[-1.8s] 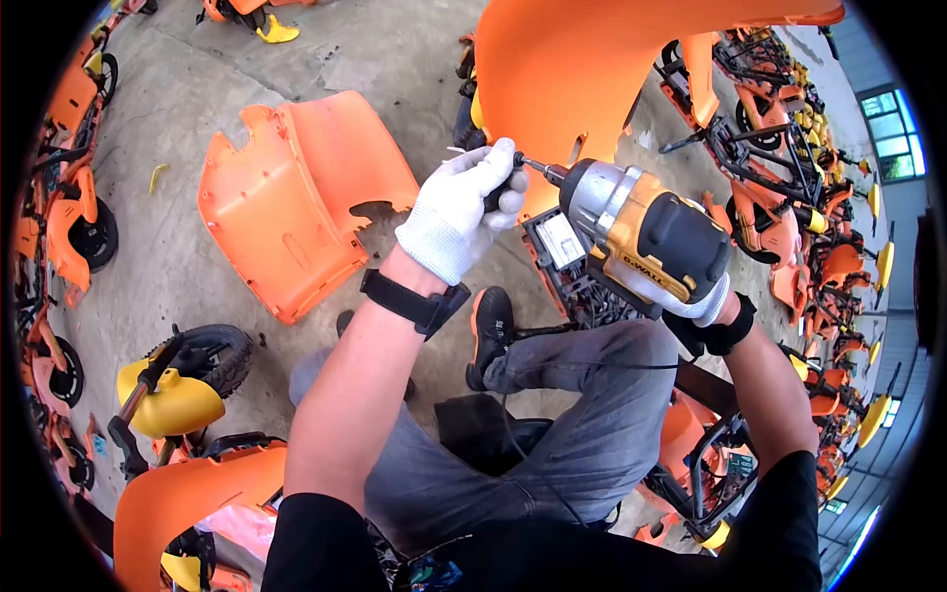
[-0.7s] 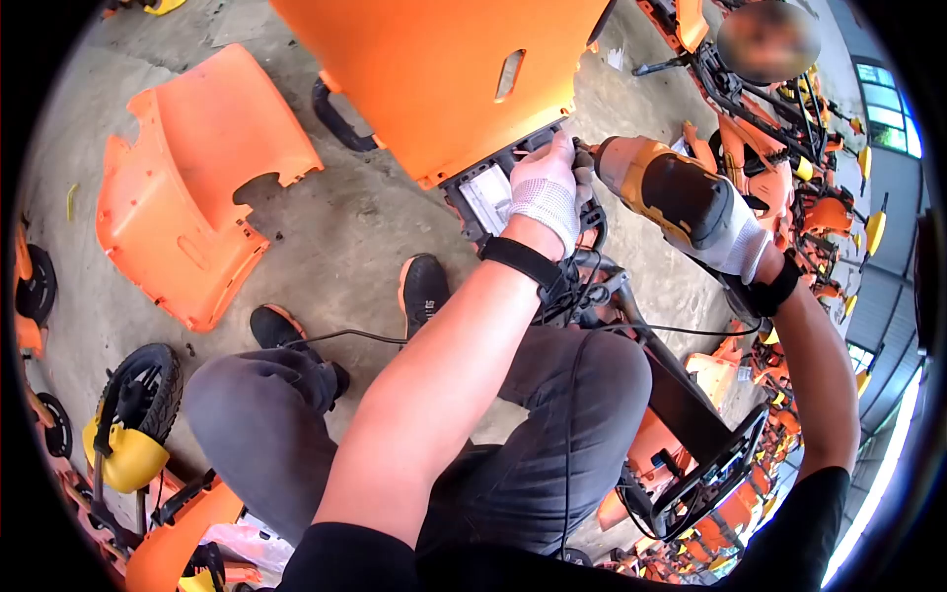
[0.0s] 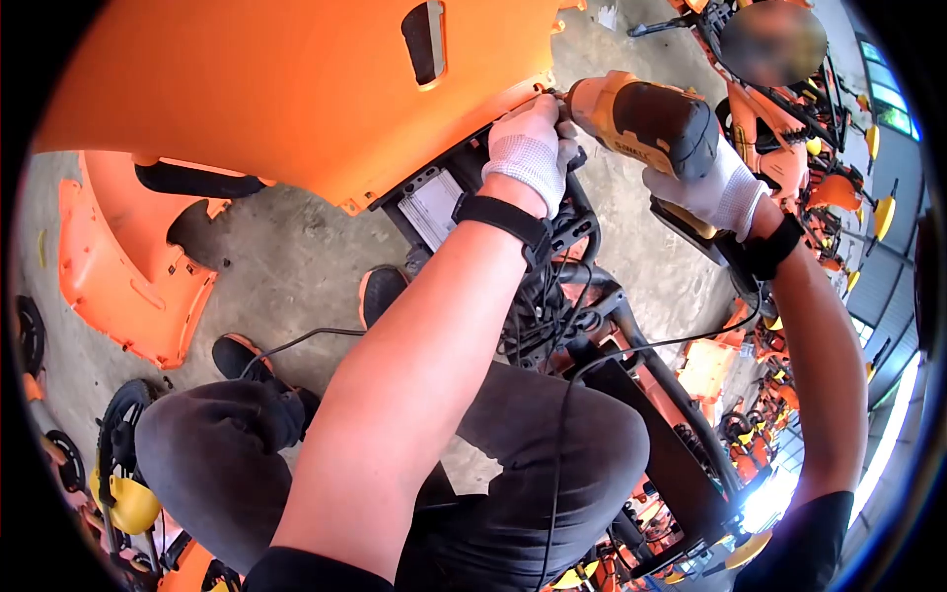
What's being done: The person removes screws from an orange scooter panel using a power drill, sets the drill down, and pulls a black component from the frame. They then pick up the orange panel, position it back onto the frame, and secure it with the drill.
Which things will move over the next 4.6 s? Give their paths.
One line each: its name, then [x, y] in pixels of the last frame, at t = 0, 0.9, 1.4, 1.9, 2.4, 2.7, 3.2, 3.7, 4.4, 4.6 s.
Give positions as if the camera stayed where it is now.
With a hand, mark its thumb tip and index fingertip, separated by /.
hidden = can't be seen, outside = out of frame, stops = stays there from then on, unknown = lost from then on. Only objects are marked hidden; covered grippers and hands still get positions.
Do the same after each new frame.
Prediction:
yellow and black DeWalt power drill: [648, 127] [629, 99] [629, 88] [623, 89] [623, 82] [624, 85] [619, 83] [615, 83] [632, 247] [554, 349]
left hand: [547, 90]/[559, 100] [546, 90]/[551, 96] [551, 105]/[560, 119] [550, 104]/[561, 121] [507, 141]/[511, 158] [454, 185]/[447, 183] [453, 198]/[442, 191] [454, 197]/[443, 192] [389, 269]/[409, 258] [372, 277]/[387, 268]
right hand: [652, 172]/[651, 143] [644, 147]/[633, 119] [640, 144]/[628, 110] [639, 139]/[623, 101] [639, 133]/[622, 105] [639, 139]/[623, 111] [640, 132]/[624, 99] [637, 134]/[632, 109] [641, 304]/[619, 214] [554, 394]/[511, 352]

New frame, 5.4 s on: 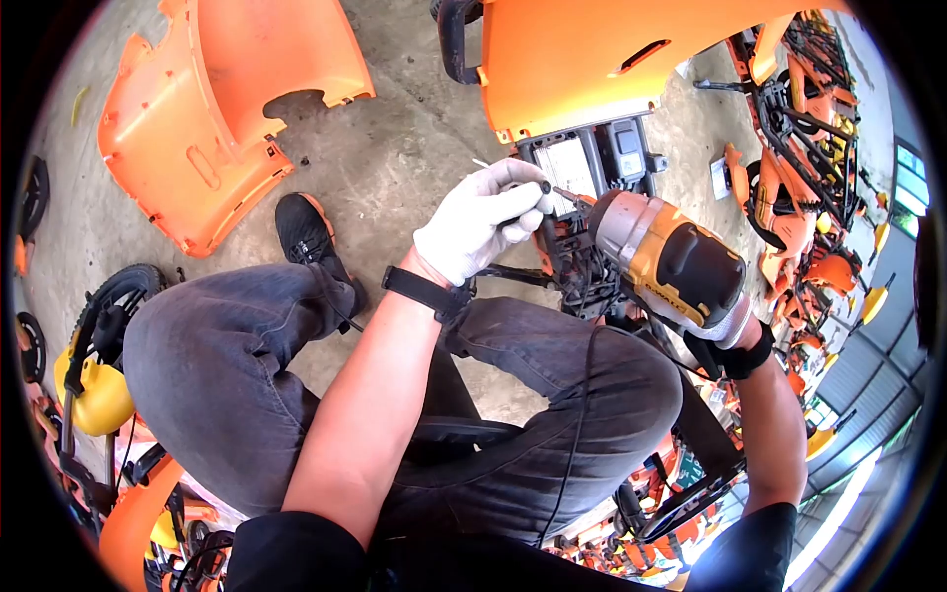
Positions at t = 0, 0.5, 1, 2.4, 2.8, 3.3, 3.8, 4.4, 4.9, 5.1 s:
yellow and black DeWalt power drill: [670, 259] [658, 261] [634, 223] [603, 156] [600, 162] [594, 170] [598, 165] [599, 152] [596, 150] [599, 158]
small black screw: [545, 186] [541, 196] [539, 165] [521, 135] [521, 133] [523, 135] [523, 135] [522, 132] hidden hidden
left hand: [530, 181]/[542, 172] [530, 180]/[541, 184] [528, 152]/[541, 163] [479, 120]/[480, 127] [496, 89]/[480, 81] [489, 46]/[460, 53] [497, 55]/[456, 64] stops
right hand: [656, 300]/[648, 257] [652, 288]/[635, 250] [620, 272]/[612, 232] [600, 203]/[600, 166] [594, 210]/[597, 171] [584, 219]/[591, 179] [586, 213]/[591, 180] [593, 198]/[589, 178] [591, 195]/[588, 173] [597, 199]/[599, 169]

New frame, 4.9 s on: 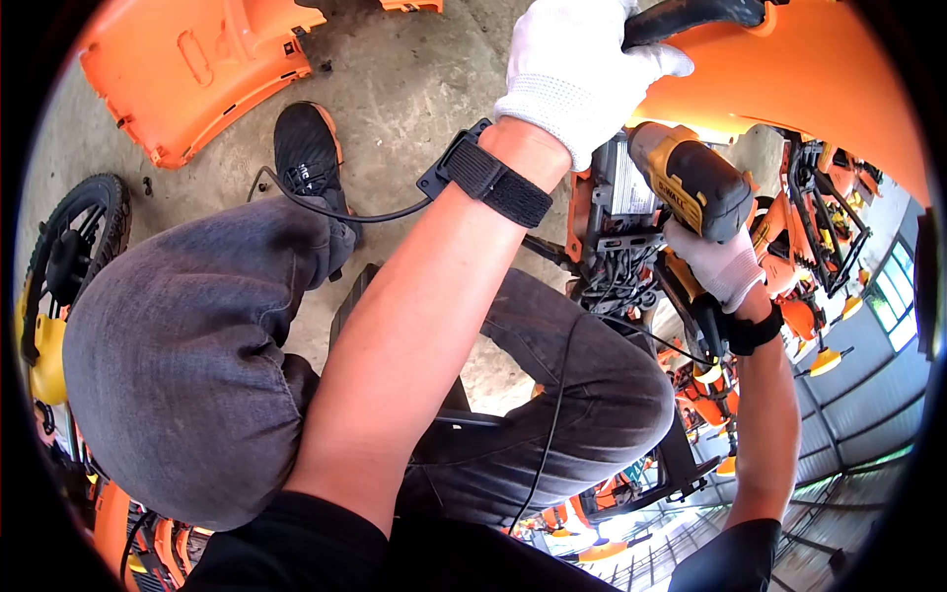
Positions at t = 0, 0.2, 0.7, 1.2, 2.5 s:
yellow and black DeWalt power drill: [691, 181] [686, 186] [684, 183] [770, 305] outside
left hand: [681, 58]/[625, 38] [682, 59]/[628, 39] [685, 59]/[629, 37] [677, 64]/[609, 19] unknown
right hand: [670, 223]/[671, 197] [671, 226]/[680, 194] [675, 224]/[686, 191] [765, 343]/[772, 285] unknown

